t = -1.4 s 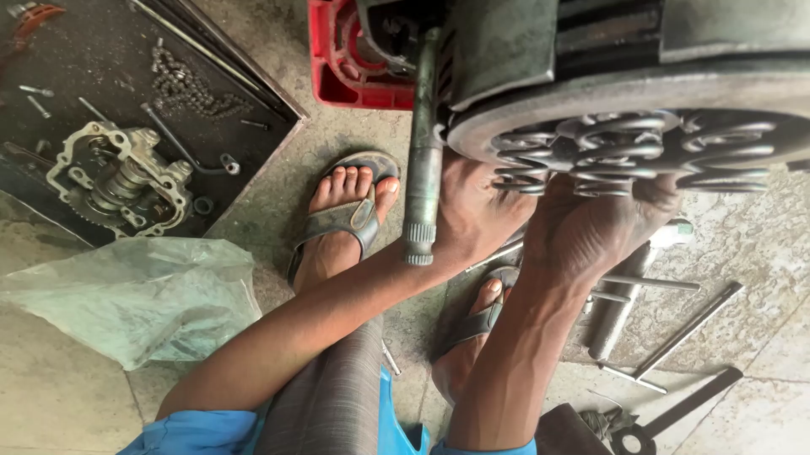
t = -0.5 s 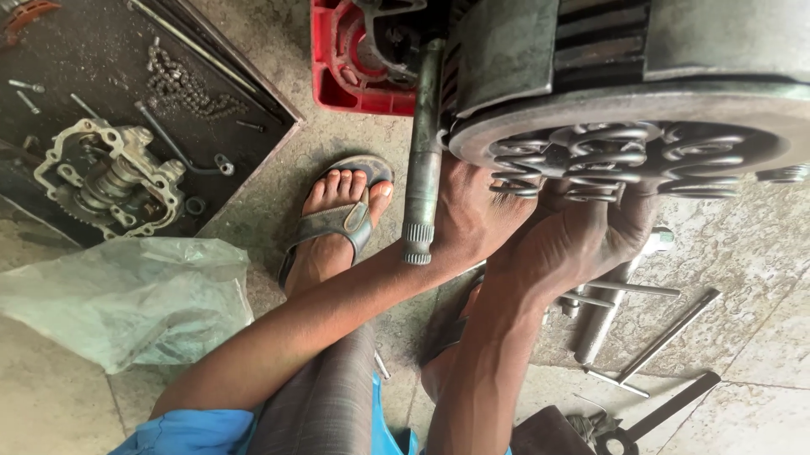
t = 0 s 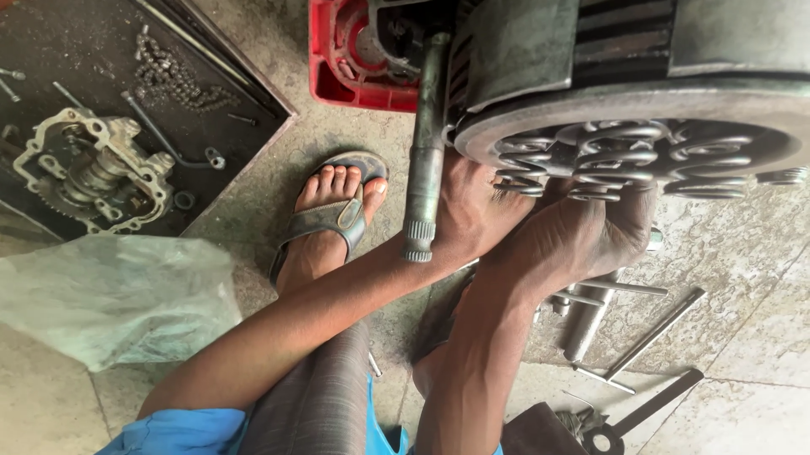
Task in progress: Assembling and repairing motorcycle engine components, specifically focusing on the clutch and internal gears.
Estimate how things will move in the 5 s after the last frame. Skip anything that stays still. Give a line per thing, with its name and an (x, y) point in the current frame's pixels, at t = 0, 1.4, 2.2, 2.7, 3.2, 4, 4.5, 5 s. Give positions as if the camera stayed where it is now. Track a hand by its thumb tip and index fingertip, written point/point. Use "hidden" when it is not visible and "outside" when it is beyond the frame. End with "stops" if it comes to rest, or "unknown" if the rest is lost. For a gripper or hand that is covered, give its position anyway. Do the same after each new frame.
left hand: (536, 182)/(525, 150) (523, 170)/(513, 144) stops
right hand: (595, 159)/(614, 141) (594, 126)/(577, 130) (590, 155)/(625, 137) (611, 148)/(603, 137) (610, 144)/(592, 141) (607, 155)/(648, 139) (600, 169)/(627, 170) (607, 144)/(594, 135)

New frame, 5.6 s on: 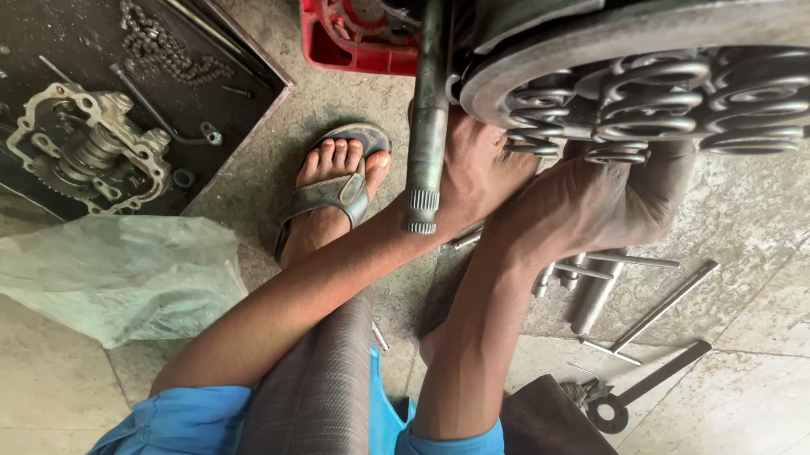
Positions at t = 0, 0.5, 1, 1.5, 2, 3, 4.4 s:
metal clutch lifter plate: hidden hidden hidden hidden hidden (539, 205) (331, 181)
left hand: (523, 150)/(515, 121) (529, 147)/(520, 119) (537, 136)/(526, 109) (543, 141)/(534, 120) (538, 149)/(525, 110) (469, 204)/(517, 197) (288, 142)/(324, 139)
right hand: (617, 117)/(663, 100) (624, 109)/(647, 95) (614, 116)/(628, 106) (633, 114)/(591, 133) (625, 117)/(631, 109) (540, 224)/(565, 209) (422, 169)/(433, 160)

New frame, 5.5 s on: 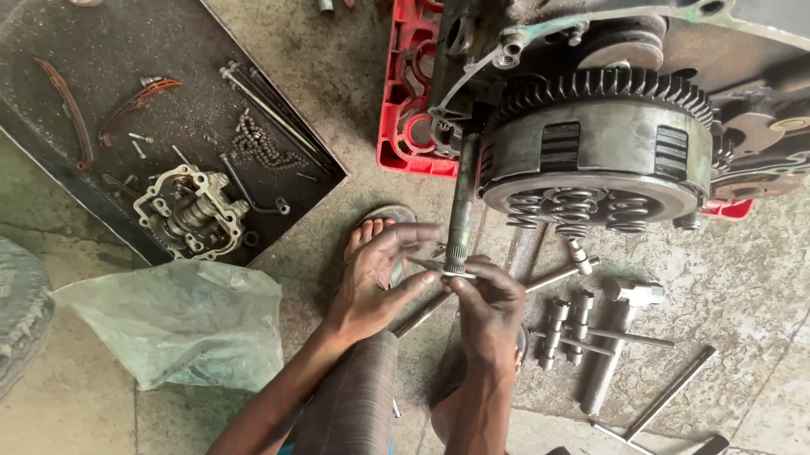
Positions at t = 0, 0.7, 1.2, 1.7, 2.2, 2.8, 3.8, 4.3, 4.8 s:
metal clutch lifter plate: (444, 269) (474, 291) (565, 305) (608, 230) (607, 219) (616, 217) (628, 219) (542, 164) hidden
left hand: (433, 272)/(434, 235) (446, 293)/(419, 224) (509, 361)/(518, 355) (548, 256)/(557, 212) (548, 246)/(558, 195) (559, 229)/(610, 201) (565, 227)/(605, 198) (497, 175)/(519, 157) (455, 108)/(477, 90)
right hand: (456, 285)/(464, 272) (493, 321)/(505, 316) (584, 326)/(605, 308) (619, 249)/(657, 251) (617, 238)/(667, 228) (613, 239)/(653, 225) (505, 321)/(531, 314) unknown

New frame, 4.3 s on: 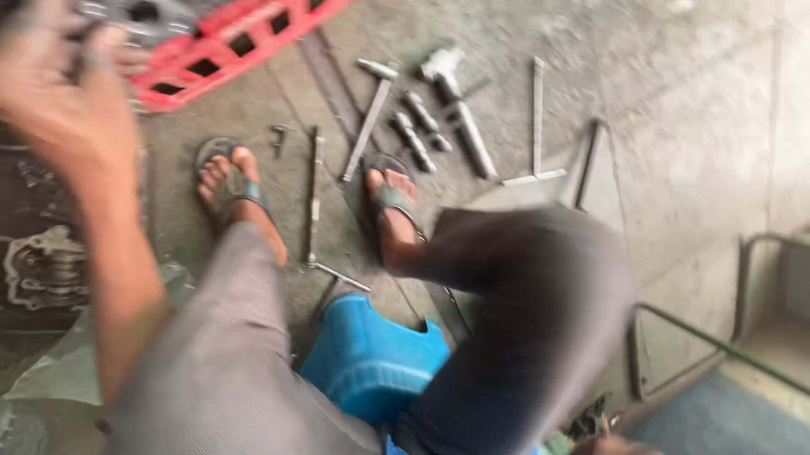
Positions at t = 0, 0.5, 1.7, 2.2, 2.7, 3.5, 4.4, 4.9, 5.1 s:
metal clutch lifter plate: (142, 15) hidden (24, 34) outside outside outside outside outside outside
left hand: (119, 56)/(101, 22) (98, 36)/(98, 4) (48, 70)/outside (81, 34)/outside (155, 35)/outside (157, 45)/outside outside outside outside

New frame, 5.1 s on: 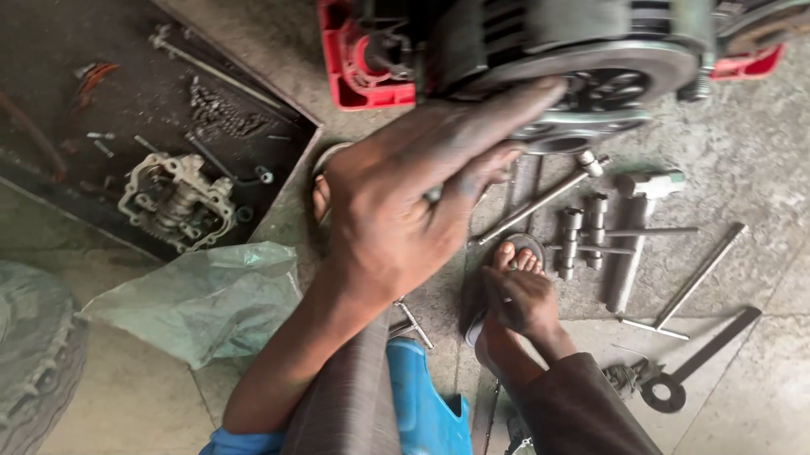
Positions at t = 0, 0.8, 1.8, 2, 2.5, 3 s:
metal clutch lifter plate: (573, 129) (569, 138) (619, 124) (518, 152) (383, 119) (355, 136)
small steel bolt: hidden hidden hidden (310, 244) (334, 220) hidden
left hand: (502, 138)/(527, 99) (495, 162)/(521, 128) (296, 202)/(271, 172) (311, 237)/(288, 212) (337, 242)/(335, 222) (370, 208)/(335, 181)
right hand: (491, 282)/(487, 268) (545, 151)/(592, 136) (600, 186)/(656, 165) (525, 157)/(538, 147) (407, 194)/(402, 178) (396, 216)/(385, 187)

